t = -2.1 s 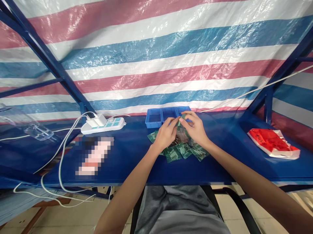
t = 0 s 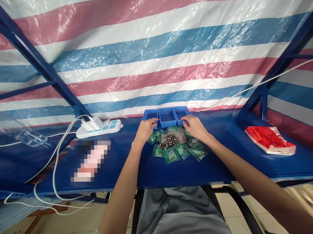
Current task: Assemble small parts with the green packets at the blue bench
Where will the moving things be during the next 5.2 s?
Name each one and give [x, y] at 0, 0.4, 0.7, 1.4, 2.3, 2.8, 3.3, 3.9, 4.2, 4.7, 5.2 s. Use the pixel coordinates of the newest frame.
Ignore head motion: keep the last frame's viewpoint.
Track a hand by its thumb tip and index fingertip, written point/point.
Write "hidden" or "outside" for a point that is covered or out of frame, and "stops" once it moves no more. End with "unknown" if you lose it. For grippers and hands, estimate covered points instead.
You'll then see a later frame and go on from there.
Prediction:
left hand: [156, 124]/[160, 121] [160, 122]/[164, 121] [160, 122]/[164, 122] [162, 126]/[161, 126] [162, 126]/[161, 128] [176, 130]/[176, 128] [171, 125]/[172, 127] [172, 129]/[173, 126] [171, 127]/[172, 126] [171, 126]/[171, 120] [171, 125]/[170, 126]
right hand: [184, 122]/[180, 120] [184, 123]/[178, 120] [184, 124]/[177, 120] [183, 122]/[178, 119] [179, 125]/[180, 127] [177, 123]/[181, 123] [174, 126]/[175, 128] [175, 124]/[179, 130] [177, 122]/[175, 128] [180, 124]/[175, 123] [178, 122]/[176, 125]

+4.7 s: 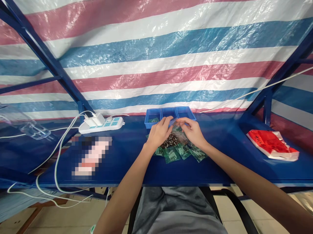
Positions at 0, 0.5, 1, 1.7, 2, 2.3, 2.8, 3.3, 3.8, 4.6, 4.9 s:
small clear plastic bag: [174, 123] [175, 123] [187, 110] [184, 118] stops
left hand: [172, 126]/[173, 120] [172, 124]/[172, 125] [171, 124]/[173, 120] [168, 125]/[170, 124] [165, 123]/[168, 121] [166, 123]/[169, 122] [167, 124]/[168, 122] [172, 129]/[173, 126] [175, 128]/[175, 126] [174, 126]/[175, 126] [173, 128]/[175, 127]
right hand: [181, 124]/[176, 123] [179, 122]/[177, 125] [190, 112]/[190, 106] [188, 116]/[187, 114] [177, 131]/[174, 130] [173, 135]/[171, 137] [175, 132]/[173, 133] [177, 127]/[175, 127] [176, 126]/[175, 130] stops

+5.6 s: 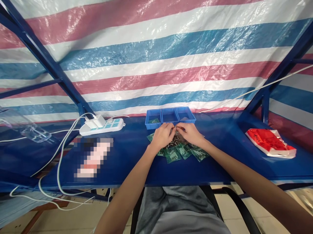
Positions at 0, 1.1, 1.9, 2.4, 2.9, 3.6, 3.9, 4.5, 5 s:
small dark metal part: [176, 127] [174, 127] [168, 113] stops
green circuit board packet: hidden hidden hidden [174, 129] [174, 129] [176, 127] [178, 122] [177, 126] [174, 122]
left hand: [174, 129]/[174, 131] [174, 128]/[172, 130] [169, 128]/[167, 131] [169, 132]/[168, 134] [169, 131]/[170, 131] [170, 130]/[172, 125] [171, 127]/[172, 117] [172, 127]/[174, 123] [172, 125]/[172, 117]
right hand: [178, 128]/[176, 132] [176, 128]/[175, 130] [174, 115]/[175, 115] [180, 128]/[176, 129] unknown

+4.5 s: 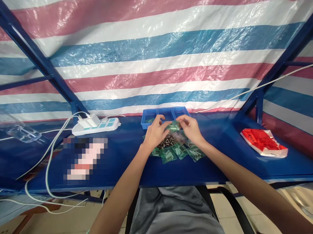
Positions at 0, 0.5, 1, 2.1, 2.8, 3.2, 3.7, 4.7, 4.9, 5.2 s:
green circuit board packet: [173, 126] [170, 122] [173, 123] [173, 120] [151, 114] [150, 120] stops
green circuit board packet: hidden hidden hidden hidden hidden hidden [186, 130] [174, 128] [173, 125] [171, 126]
left hand: [168, 128]/[170, 123] [168, 125]/[168, 117] [168, 125]/[171, 122] [175, 130]/[170, 113] [151, 116]/[147, 111] [151, 119]/[151, 115] [170, 129]/[171, 128] [169, 130]/[173, 126] [169, 126]/[168, 126] [169, 127]/[169, 118]
right hand: [179, 120]/[177, 121] [173, 124]/[176, 128] [176, 121]/[176, 127] [173, 123]/[177, 128] [176, 123]/[174, 122] [181, 128]/[178, 129] [184, 134]/[183, 130] [176, 123]/[176, 123] [175, 126]/[174, 125] [173, 123]/[181, 130]

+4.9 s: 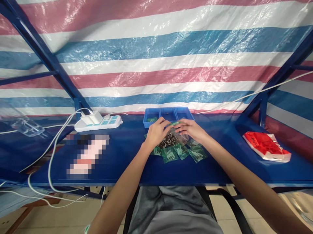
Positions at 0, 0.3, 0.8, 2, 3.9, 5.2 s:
green circuit board packet: [175, 125] [174, 125] [180, 119] [175, 122] [152, 118] [152, 118]
left hand: [171, 126]/[171, 125] [172, 126]/[171, 118] [176, 128]/[177, 123] [175, 128]/[176, 121] [154, 196]/[149, 208] [170, 132]/[170, 132]
right hand: [177, 126]/[176, 125] [176, 123]/[184, 130] [185, 114]/[182, 123] [178, 124]/[178, 127] [175, 134]/[172, 134] [176, 130]/[172, 130]

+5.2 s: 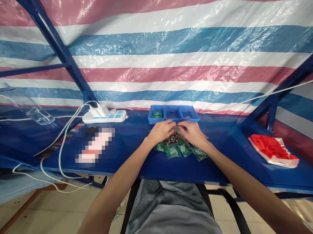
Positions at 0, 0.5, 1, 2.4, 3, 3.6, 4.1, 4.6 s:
small dark metal part: [177, 126] [177, 125] [177, 125] [177, 123] [168, 116] hidden hidden hidden
left hand: [174, 129]/[174, 129] [176, 126]/[175, 127] [175, 126]/[178, 124] [176, 123]/[175, 123] [168, 120]/[169, 117] [168, 123]/[174, 121] [170, 126]/[176, 122] [172, 120]/[178, 116]
right hand: [180, 127]/[176, 127] [180, 126]/[175, 127] [177, 126]/[179, 129] [178, 127]/[177, 129] [181, 121]/[178, 120] [181, 128]/[179, 127] [181, 128]/[178, 126] [178, 124]/[177, 122]

